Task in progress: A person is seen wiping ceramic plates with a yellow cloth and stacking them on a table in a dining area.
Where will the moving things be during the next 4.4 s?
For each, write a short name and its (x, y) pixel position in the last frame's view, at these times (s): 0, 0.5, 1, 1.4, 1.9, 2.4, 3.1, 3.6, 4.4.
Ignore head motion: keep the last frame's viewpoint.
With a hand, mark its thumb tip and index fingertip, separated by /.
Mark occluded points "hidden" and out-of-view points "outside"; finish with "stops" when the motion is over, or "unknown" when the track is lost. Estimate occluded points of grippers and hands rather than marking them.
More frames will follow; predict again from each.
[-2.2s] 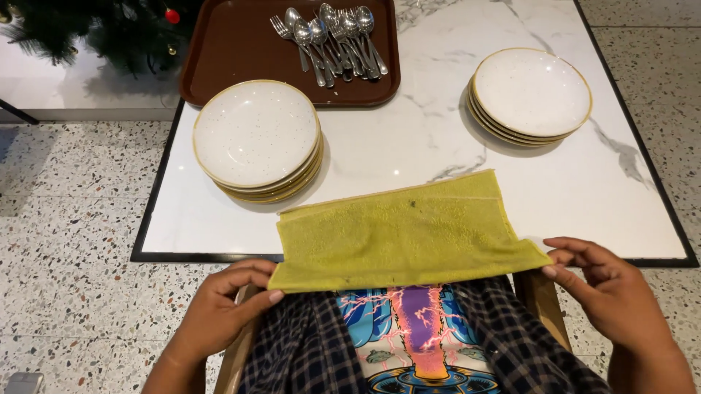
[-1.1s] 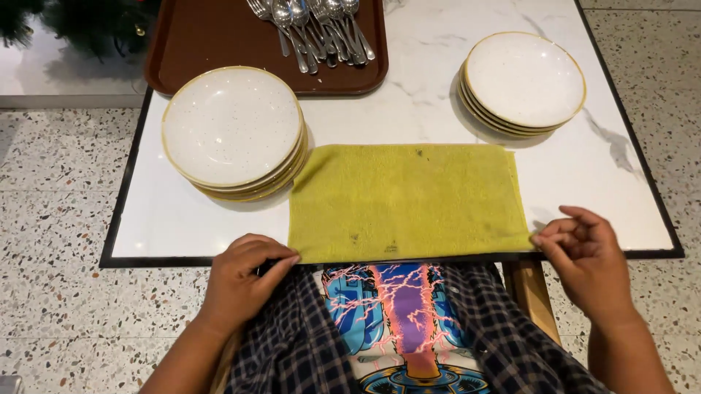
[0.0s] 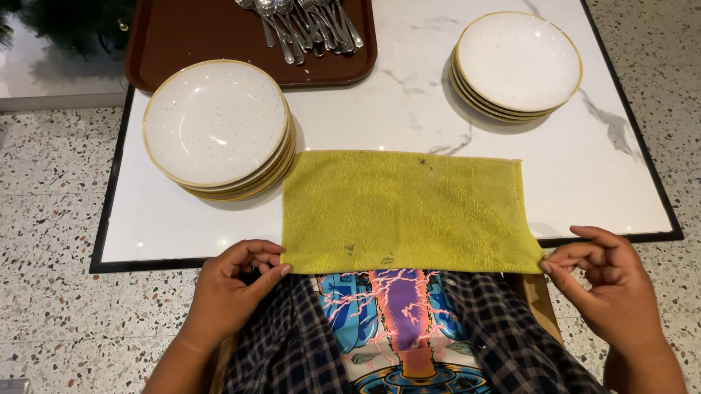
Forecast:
yellow cloth: (405, 213) (401, 237) (417, 194) (419, 204) (413, 204) (410, 198) (426, 201) (439, 198) (385, 188)
left hand: (287, 272)/(282, 253) (254, 287)/(245, 260) (221, 197)/(198, 163) (297, 255)/(297, 249) (326, 238)/(311, 237) (363, 242)/(339, 174) (349, 253)/(340, 194) (363, 226)/(361, 188) (353, 187)/(344, 150)
right hand: (547, 276)/(569, 235) (587, 282)/(612, 245) unknown

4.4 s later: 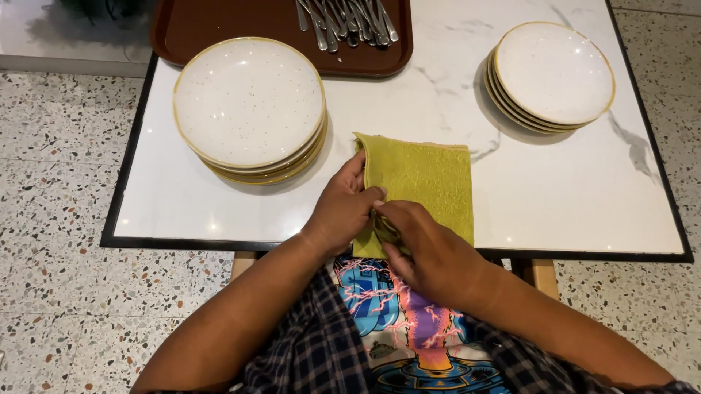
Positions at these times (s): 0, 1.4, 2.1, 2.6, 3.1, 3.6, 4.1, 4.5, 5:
yellow cloth: (418, 192) (408, 203) (416, 202) (528, 215) (536, 257) (544, 256) (551, 257) outside (405, 84)
white ceramic plate with yellow rim: (554, 73) (554, 73) (554, 73) (554, 73) (554, 73) (552, 77) (523, 67) (455, 88) (432, 120)
left hand: (384, 187)/(375, 148) (380, 253)/(366, 234) (382, 253)/(371, 232) (425, 199)/(422, 180) (552, 55)/(487, 75) (504, 68)/(484, 78) (485, 42)/(485, 48) (402, 88)/(420, 56) (356, 59)/(424, 46)
right hand: (385, 246)/(375, 207) (374, 219)/(382, 165) (451, 203)/(471, 190) (582, 208)/(559, 190) (574, 266)/(544, 256) (584, 276)/(563, 268) (600, 269)/(581, 259) (630, 174)/(638, 149) (392, 147)/(384, 79)

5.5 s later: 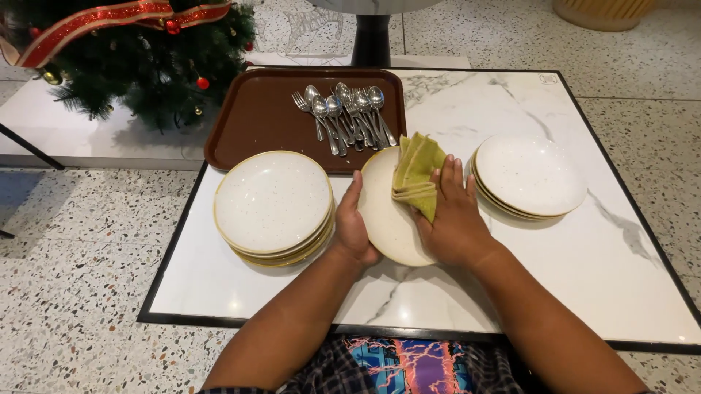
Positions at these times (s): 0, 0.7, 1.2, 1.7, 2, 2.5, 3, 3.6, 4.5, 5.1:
yellow cloth: (421, 177) (412, 211) (418, 188) (414, 187) (410, 199) (402, 214) (433, 181) (415, 199) (416, 219) (433, 186)
white ceramic plate with yellow rim: (410, 206) (389, 180) (428, 234) (422, 233) (379, 183) (406, 190) (427, 233) (427, 243) (425, 208) (410, 206)
left hand: (362, 170)/(402, 164) (321, 184)/(368, 153) (384, 183)/(421, 174) (380, 181)/(421, 171) (334, 177)/(360, 152) (343, 177)/(396, 164) (374, 174)/(425, 173) (360, 172)/(430, 172) (351, 190)/(399, 177) (366, 173)/(401, 169)
right hand: (414, 210)/(431, 167) (428, 252)/(399, 231) (431, 227)/(412, 179) (429, 225)/(412, 177) (428, 250)/(415, 198) (387, 279)/(374, 218) (405, 233)/(411, 177) (409, 239)/(396, 190) (384, 269)/(383, 207) (412, 220)/(415, 181)

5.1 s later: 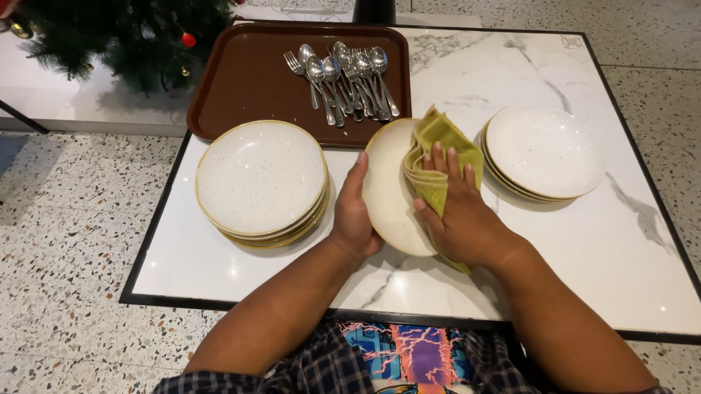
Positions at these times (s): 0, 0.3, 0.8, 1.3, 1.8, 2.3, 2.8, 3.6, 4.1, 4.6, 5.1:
yellow cloth: (440, 164) (418, 182) (414, 207) (464, 160) (450, 148) (423, 184) (410, 201) (456, 175) (454, 180) (473, 166) (459, 181)
white ceramic plate with yellow rim: (414, 187) (431, 198) (409, 171) (438, 203) (426, 195) (379, 157) (394, 164) (449, 239) (450, 247) (449, 228) (444, 226)
left hand: (365, 148)/(406, 144) (358, 157)/(419, 153) (325, 156)/(400, 145) (390, 166)/(432, 157) (392, 175)/(411, 154) (342, 162)/(349, 131) (339, 165)/(362, 137) (419, 188)/(458, 189) (417, 194)/(450, 198) (416, 187)/(452, 174) (407, 180)/(443, 175)
right hand: (415, 201)/(420, 157) (394, 228)/(378, 182) (409, 263)/(373, 230) (425, 172)/(448, 120) (426, 173)/(430, 123) (408, 220)/(416, 155) (394, 253)/(397, 178) (431, 168)/(450, 152) (425, 188)/(443, 169) (449, 166)/(465, 144) (443, 168)/(454, 152)

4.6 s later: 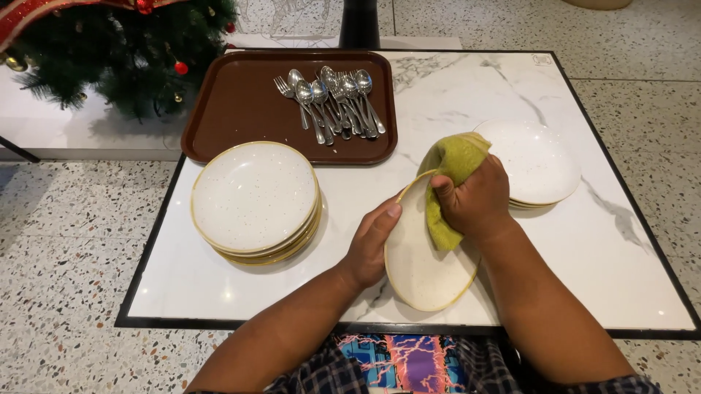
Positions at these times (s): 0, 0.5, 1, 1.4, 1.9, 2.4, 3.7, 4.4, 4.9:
yellow cloth: (451, 181) (440, 196) (445, 197) (432, 216) (446, 200) (412, 243) (408, 207) (418, 197) (405, 180)
white ceramic plate with yellow rim: (433, 241) (427, 239) (409, 203) (376, 184) (428, 250) (437, 280) (408, 198) (421, 219) (374, 184)
left hand: (399, 203)/(432, 190) (390, 197)/(424, 191) (355, 188)/(392, 168) (320, 189)/(350, 153) (388, 207)/(425, 201) (376, 218)/(431, 219) (342, 192)/(382, 172) (364, 190)/(395, 173) (335, 174)/(343, 152)
right hand: (428, 182)/(443, 161) (424, 184)/(433, 169) (440, 167)/(451, 166) (419, 179)/(429, 177) (417, 203)/(440, 176) (384, 294)/(381, 206) (352, 274)/(359, 202) (376, 232)/(386, 170) (391, 247)/(400, 179)

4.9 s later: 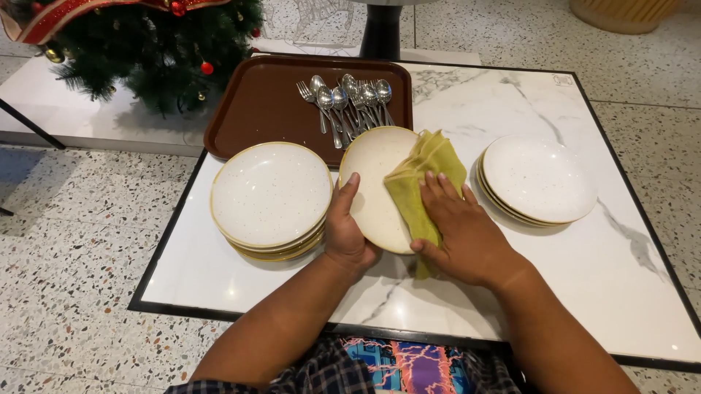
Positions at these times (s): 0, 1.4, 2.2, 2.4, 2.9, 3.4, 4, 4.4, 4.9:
yellow cloth: (424, 188) (421, 203) (455, 175) (440, 191) (445, 179) (454, 181) (404, 222) (436, 199) (409, 210)
white ceramic plate with yellow rim: (394, 189) (389, 186) (447, 242) (446, 255) (443, 261) (409, 201) (412, 196) (414, 207) (412, 200)
left hand: (357, 177)/(366, 156) (342, 171)/(371, 153) (417, 204)/(442, 192) (412, 205)/(447, 213) (410, 203)/(438, 230) (363, 189)/(392, 170) (334, 191)/(394, 177) (360, 182)/(398, 166) (350, 176)/(401, 169)
right hand: (406, 253)/(419, 187) (405, 253)/(406, 211) (443, 179)/(454, 173) (426, 215)/(437, 193) (426, 209)/(441, 172) (426, 190)/(465, 159) (368, 287)/(361, 231) (396, 235)/(419, 192) (390, 277)/(372, 245)

